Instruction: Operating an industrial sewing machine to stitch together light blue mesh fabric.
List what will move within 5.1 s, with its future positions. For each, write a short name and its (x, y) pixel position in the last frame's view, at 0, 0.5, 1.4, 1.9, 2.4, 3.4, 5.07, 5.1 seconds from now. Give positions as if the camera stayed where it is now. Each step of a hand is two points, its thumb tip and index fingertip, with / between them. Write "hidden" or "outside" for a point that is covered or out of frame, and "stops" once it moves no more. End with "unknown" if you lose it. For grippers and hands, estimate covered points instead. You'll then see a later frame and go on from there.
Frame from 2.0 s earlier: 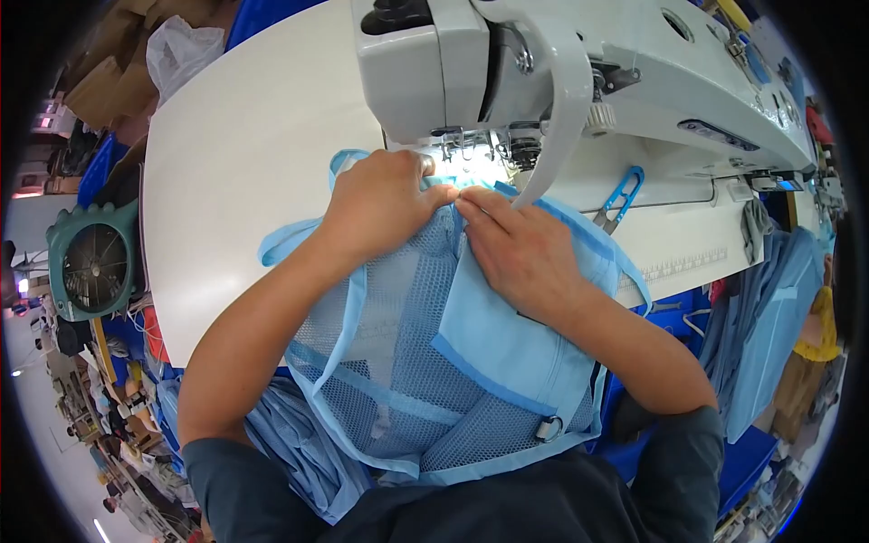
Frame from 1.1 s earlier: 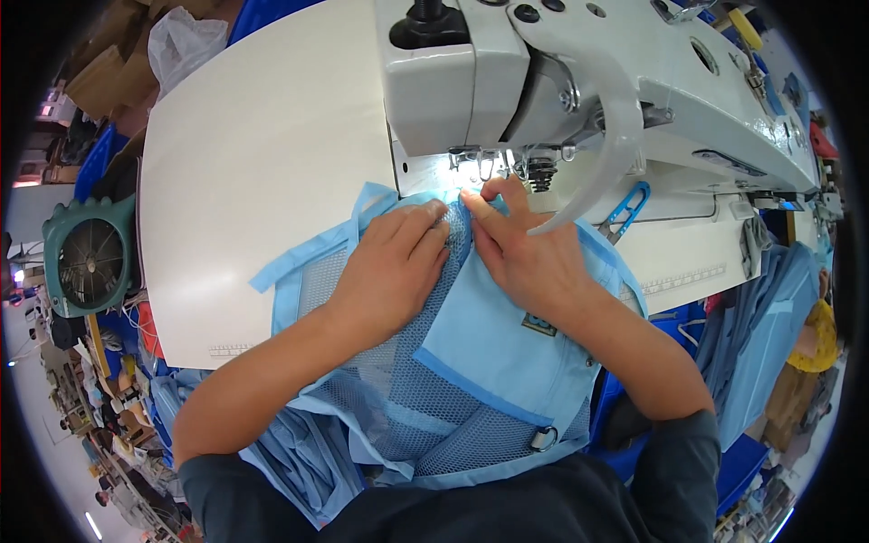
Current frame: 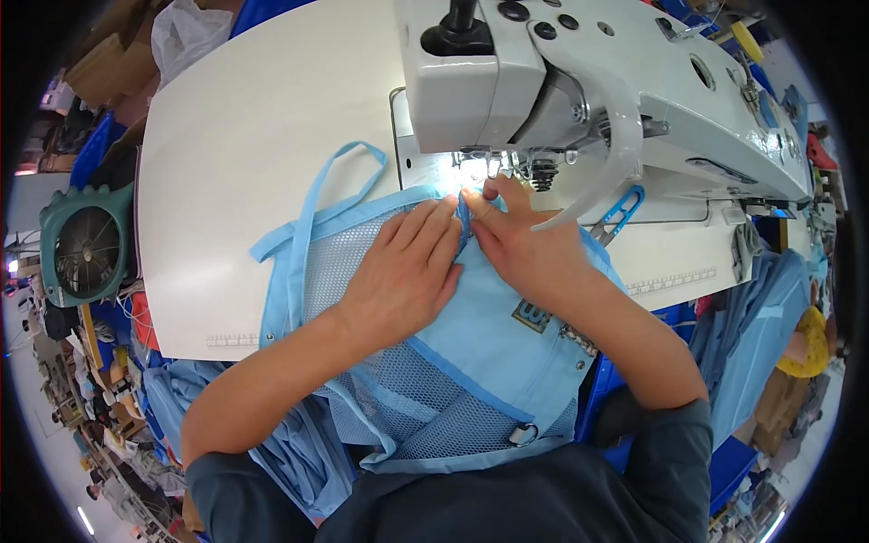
left hand: (452, 268)/(458, 217) (449, 268)/(461, 214) (451, 268)/(455, 213) (455, 264)/(454, 203) (450, 266)/(451, 210) (415, 199)/(419, 168) (442, 188)/(434, 183) (443, 189)/(435, 183)
right hand: (488, 225)/(471, 195) (495, 217)/(494, 208) (504, 211)/(507, 183) (514, 213)/(540, 192) (486, 212)/(491, 192) (474, 199)/(480, 190) (468, 192)/(476, 182) (468, 192)/(477, 182)

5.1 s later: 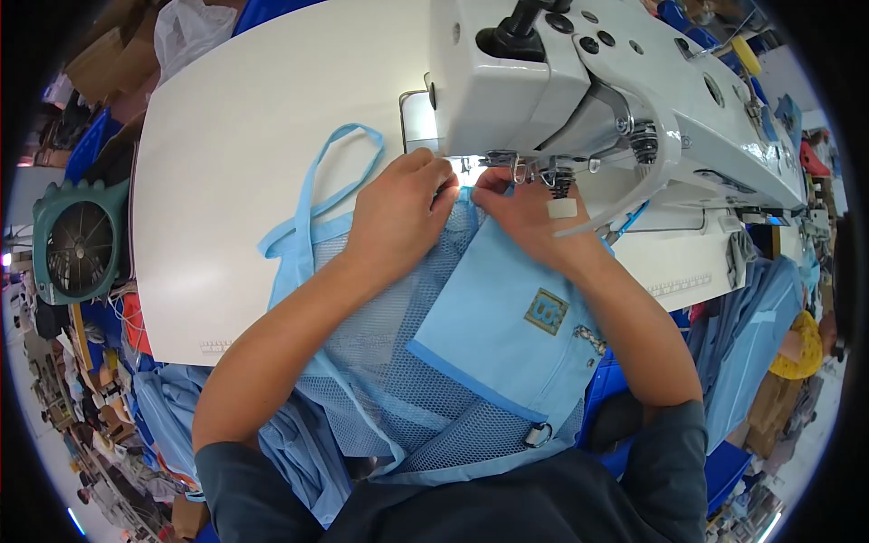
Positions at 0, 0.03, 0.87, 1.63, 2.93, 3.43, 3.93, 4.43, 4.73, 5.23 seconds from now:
light blue mesh bag: (437, 334) (437, 334) (440, 332) (450, 333) (450, 328) (450, 327) (452, 324) stops
left hand: (455, 194)/(447, 188) (456, 194)/(448, 188) (452, 247)/(466, 205) (464, 239)/(470, 202) (460, 230)/(470, 191) (460, 227)/(465, 191) (462, 221)/(468, 186) (461, 220)/(468, 183) stops
right hand: (479, 198)/(486, 189) (479, 198)/(487, 189) (484, 193)/(503, 180) (514, 200)/(520, 187) (492, 213)/(496, 198) (498, 199)/(489, 181) (502, 197)/(502, 190) (499, 195)/(486, 178) (494, 191)/(487, 180) (496, 187)/(488, 168)

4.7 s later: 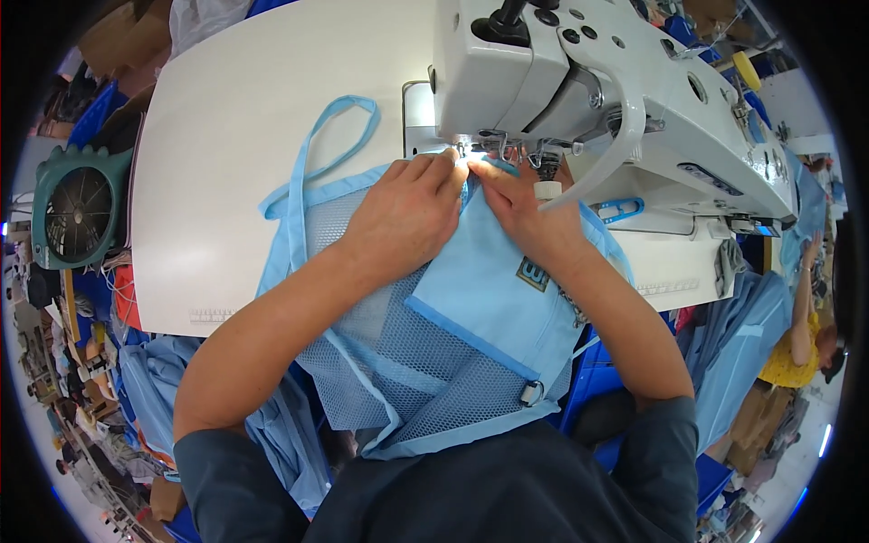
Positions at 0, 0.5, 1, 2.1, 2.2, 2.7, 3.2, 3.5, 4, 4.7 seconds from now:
light blue mesh bag: (439, 304) (438, 298) (439, 297) (441, 295) (441, 294) (441, 292) (438, 293) (437, 296) (466, 295) (450, 293)
blue thread snips: (616, 212) (616, 212) (616, 212) (616, 212) (616, 212) (616, 212) (616, 212) (616, 212) (622, 206) (684, 254)
left hand: (453, 202)/(462, 166) (452, 202)/(460, 164) (452, 198)/(462, 162) (452, 199)/(460, 172) (453, 198)/(461, 171) (454, 195)/(460, 170) (451, 202)/(456, 178) (444, 206)/(450, 174) (444, 197)/(454, 171) (443, 185)/(450, 164)
right hand: (486, 179)/(481, 168) (489, 175)/(483, 156) (482, 174)/(481, 156) (493, 176)/(485, 165) (493, 176)/(485, 165) (490, 174)/(489, 165) (500, 181)/(498, 169) (504, 197)/(502, 180) (637, 218)/(637, 198) (688, 271)/(695, 265)

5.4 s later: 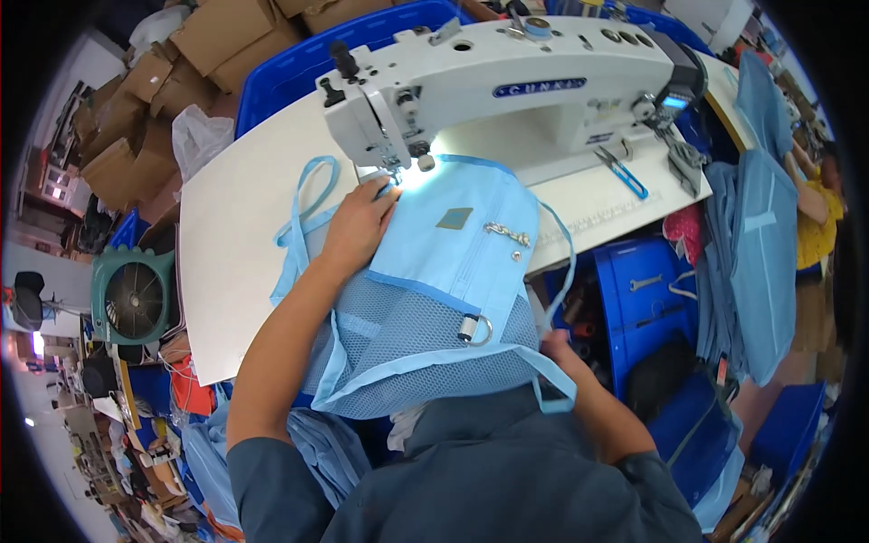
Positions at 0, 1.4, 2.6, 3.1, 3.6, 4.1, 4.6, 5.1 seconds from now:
light blue mesh bag: (424, 282) (470, 269) (442, 263) (442, 269) (442, 278) (440, 280) (446, 273) (475, 252)
left hand: (395, 208)/(400, 190) (395, 216)/(397, 197) (382, 223)/(396, 201) (381, 223)/(396, 199) (380, 222)/(396, 197) (381, 222)/(397, 200) (384, 225)/(401, 205) (410, 231)/(415, 204)
right hand: (537, 347)/(500, 329) (642, 198)/(636, 200) (475, 249)/(460, 224) (507, 230)/(507, 224) (454, 223)/(475, 231) (455, 249)/(454, 261) (490, 209)/(500, 212) (496, 135)/(491, 119)

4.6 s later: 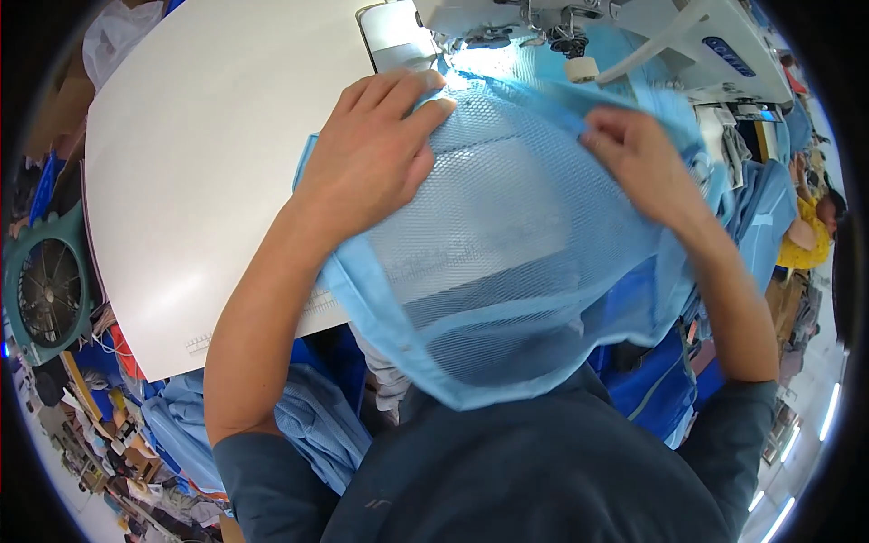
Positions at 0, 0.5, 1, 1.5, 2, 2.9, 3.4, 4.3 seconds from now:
light blue mesh bag: (509, 220) (547, 196) (559, 220) (564, 214) (560, 206) stops
left hand: (416, 133)/(447, 105) (460, 149)/(477, 108) (466, 151)/(472, 111) (457, 139)/(463, 103) (454, 150)/(460, 112) (451, 149)/(461, 109) (453, 145)/(452, 88) (456, 139)/(455, 97)
right hand: (583, 145)/(585, 149) (597, 50)/(593, 28) (504, 109)/(492, 73) (498, 102)/(494, 69) (486, 86)/(470, 62) (484, 85)/(470, 58) (487, 90)/(478, 64) (486, 82)/(471, 52)

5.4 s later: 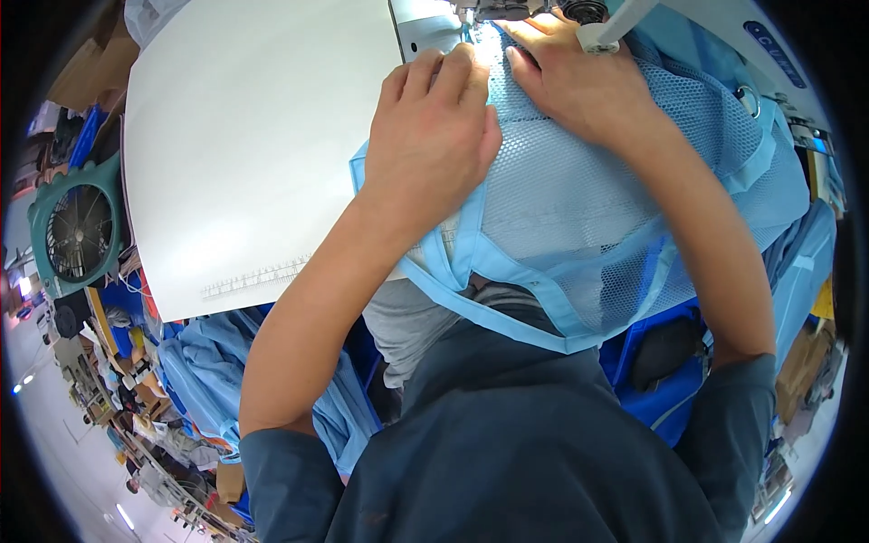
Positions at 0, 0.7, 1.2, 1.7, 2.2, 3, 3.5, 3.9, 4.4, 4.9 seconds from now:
light blue mesh bag: (584, 193) (587, 188) (593, 180) (597, 177) (601, 178) (599, 222) (446, 314) (406, 392) (395, 405) (402, 393)
left hand: (484, 111)/(484, 70) (486, 107)/(476, 70) (487, 102)/(478, 66) (490, 95)/(483, 59) (492, 93)/(483, 57) (499, 193)/(483, 165) (284, 237)/(305, 220) (248, 341)/(272, 314) (257, 342)/(277, 331) (252, 301)/(285, 284)
right hand: (519, 54)/(520, 29) (519, 51)/(515, 29) (518, 47)/(519, 28) (519, 39)/(525, 15) (525, 43)/(537, 13) (618, 186)/(631, 124) (602, 453)/(604, 442) (266, 287)/(201, 188) (344, 274)/(387, 237) (360, 244)/(395, 208)

